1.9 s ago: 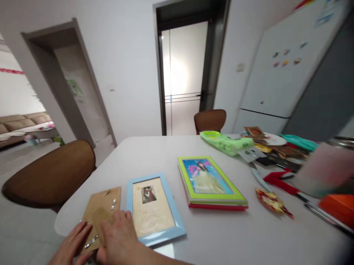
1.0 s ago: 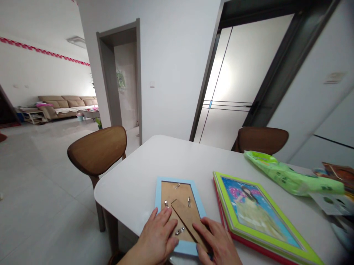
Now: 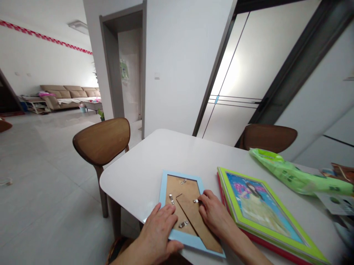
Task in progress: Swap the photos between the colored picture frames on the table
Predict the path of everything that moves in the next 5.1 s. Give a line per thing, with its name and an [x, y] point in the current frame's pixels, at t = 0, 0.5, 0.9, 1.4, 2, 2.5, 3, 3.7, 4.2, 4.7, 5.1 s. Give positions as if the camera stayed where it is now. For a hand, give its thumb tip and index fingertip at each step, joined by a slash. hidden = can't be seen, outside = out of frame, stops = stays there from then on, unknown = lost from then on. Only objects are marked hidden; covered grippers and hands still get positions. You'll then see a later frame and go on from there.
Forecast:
light blue picture frame: [187, 208] [187, 208] [186, 208] [186, 207] [184, 207] [185, 207] [183, 208] [183, 208] [191, 188] [256, 190] [269, 204]
brown backing board with stand: [185, 205] [185, 205] [185, 206] [184, 206] [184, 205] [184, 205] [182, 206] [182, 206] [190, 187] hidden hidden
pink portrait photo with cream backing sheet: hidden hidden hidden hidden hidden hidden hidden hidden hidden [258, 188] [269, 203]
left hand: [185, 249]/[180, 220] [183, 249]/[179, 221] [182, 250]/[179, 222] [178, 248]/[176, 228] [177, 245]/[176, 229] [178, 249]/[176, 230] [178, 252]/[176, 230] [177, 250]/[177, 225] [185, 221]/[176, 218] [255, 210]/[233, 184] [255, 222]/[238, 196]
right hand: [202, 202]/[198, 205] [201, 202]/[198, 205] [198, 201]/[198, 204] [199, 201]/[198, 202] [189, 231]/[178, 229] [168, 200]/[170, 207] [176, 189]/[176, 193] [178, 177]/[178, 177] unknown

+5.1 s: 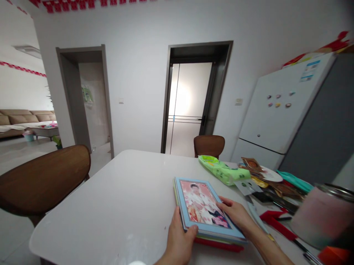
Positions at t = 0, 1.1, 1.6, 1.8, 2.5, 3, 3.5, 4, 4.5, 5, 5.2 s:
light blue picture frame: [204, 206] [132, 179] [112, 185] [112, 185] [126, 182] [133, 210] [126, 257] [130, 260] [129, 255] [124, 254] [125, 252]
pink portrait photo with cream backing sheet: [202, 205] [131, 178] [121, 181] [114, 182] [126, 181] [136, 209] hidden hidden hidden hidden hidden
lime green picture frame: [202, 215] [131, 187] [129, 182] stops
red picture frame with purple photo: [206, 228] [132, 195] [123, 194] stops
left hand: [193, 227]/[182, 206] [111, 185]/[111, 183] [124, 180]/[112, 156] [119, 177]/[122, 170] [119, 192]/[125, 197] [129, 229]/[132, 217] outside outside outside outside outside
right hand: [217, 202]/[213, 196] [148, 175]/[151, 171] [123, 186]/[136, 155] [132, 179]/[130, 174] [125, 195]/[126, 191] [146, 201]/[151, 187] [152, 230]/[147, 223] [151, 235]/[153, 217] [150, 235]/[146, 234] outside outside

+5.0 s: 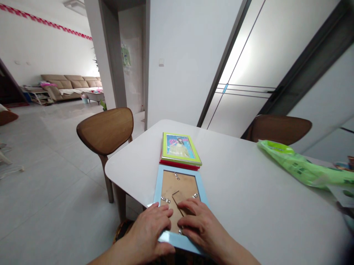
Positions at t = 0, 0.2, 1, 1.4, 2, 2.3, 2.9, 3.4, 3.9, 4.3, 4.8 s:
light blue picture frame: [180, 204] [180, 203] [185, 202] [187, 202] [194, 207] [194, 207] [204, 208] [205, 207] [199, 203] stops
brown backing board with stand: [180, 202] [180, 201] [184, 201] [185, 200] [193, 199] [170, 190] [147, 188] [142, 187] stops
pink portrait photo with cream backing sheet: hidden hidden hidden hidden hidden [197, 190] [202, 204] [186, 186] [165, 200] [167, 201] [168, 176]
left hand: [174, 257]/[172, 233] [173, 257]/[172, 234] [181, 256]/[177, 234] [184, 253]/[179, 231] [182, 215]/[178, 193] [155, 184]/[152, 176] [143, 186]/[140, 170] [180, 205]/[185, 184] [146, 207]/[145, 197] [151, 222]/[154, 202] [159, 200]/[164, 184]
right hand: [184, 228]/[179, 229] [180, 224]/[176, 226] [180, 177]/[178, 177] [181, 178]/[177, 174] [199, 204]/[193, 193] [194, 195]/[190, 184] [223, 193]/[222, 178] [221, 190]/[224, 177] [217, 195]/[218, 187] [198, 195]/[196, 187] [185, 181]/[179, 180]

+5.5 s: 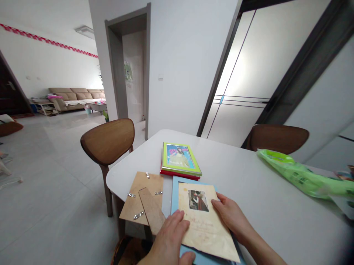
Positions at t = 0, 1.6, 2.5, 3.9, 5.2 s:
light blue picture frame: [200, 216] [201, 216] [203, 216] [196, 216] [251, 208]
brown backing board with stand: [144, 198] [201, 215] [200, 213] [195, 214] [238, 195]
left hand: [188, 260]/[189, 225] [203, 250]/[212, 238] outside/[197, 246] outside/[194, 240] [266, 252]/[220, 189]
right hand: [212, 201]/[204, 193] [224, 251]/[220, 232] [218, 211]/[210, 210] [188, 216]/[179, 213] [249, 209]/[241, 197]

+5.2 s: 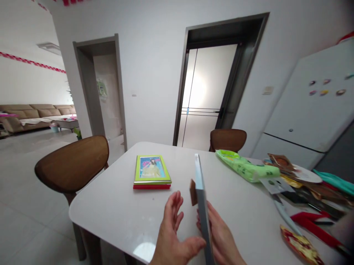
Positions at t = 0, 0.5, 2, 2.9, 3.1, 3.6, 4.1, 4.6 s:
light blue picture frame: [202, 206] [215, 202] [210, 206] stops
lime green picture frame: [152, 169] [152, 169] [161, 228] [156, 239] [154, 238] [151, 239] [149, 236] [153, 234]
brown backing board with stand: hidden hidden [155, 226] [153, 237] [153, 236] [149, 238] [148, 235] [152, 232]
left hand: [203, 243]/[175, 195] [204, 224]/[202, 208] outside/[175, 256] outside/[164, 259] outside/[164, 259] outside/[159, 264] outside outside/[153, 259]
right hand: [203, 208]/[200, 198] [227, 195]/[228, 190] [182, 211]/[177, 200] [175, 224]/[170, 218] [174, 222]/[169, 222] [166, 219]/[163, 215] [139, 224]/[139, 227] [152, 203]/[150, 203]

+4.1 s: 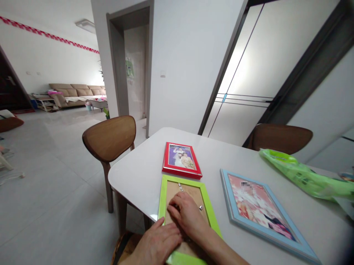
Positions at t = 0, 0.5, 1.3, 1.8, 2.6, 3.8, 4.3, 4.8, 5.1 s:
lime green picture frame: [187, 218] [191, 217] [191, 214] [194, 219] [195, 214] [199, 216] stops
brown backing board with stand: [186, 216] [190, 215] [190, 211] [184, 203] [143, 193] [144, 190] stops
blue photo of woman in gown with cream backing sheet: hidden hidden hidden hidden [192, 211] [170, 197] [164, 204] [163, 200] [180, 192]
left hand: outside/[186, 244] outside/[190, 238] [184, 262]/[180, 219] [171, 199]/[171, 193] [132, 188]/[131, 182] [160, 208]/[162, 187] [142, 212]/[144, 202] [158, 226]/[171, 204] [172, 202]/[173, 189]
right hand: [172, 202]/[171, 205] [183, 187]/[180, 186] [198, 228]/[193, 208] [202, 217]/[196, 202] [211, 216]/[208, 203] [221, 208]/[224, 194] [215, 208]/[213, 199] [175, 192]/[170, 188] [198, 192]/[188, 187]

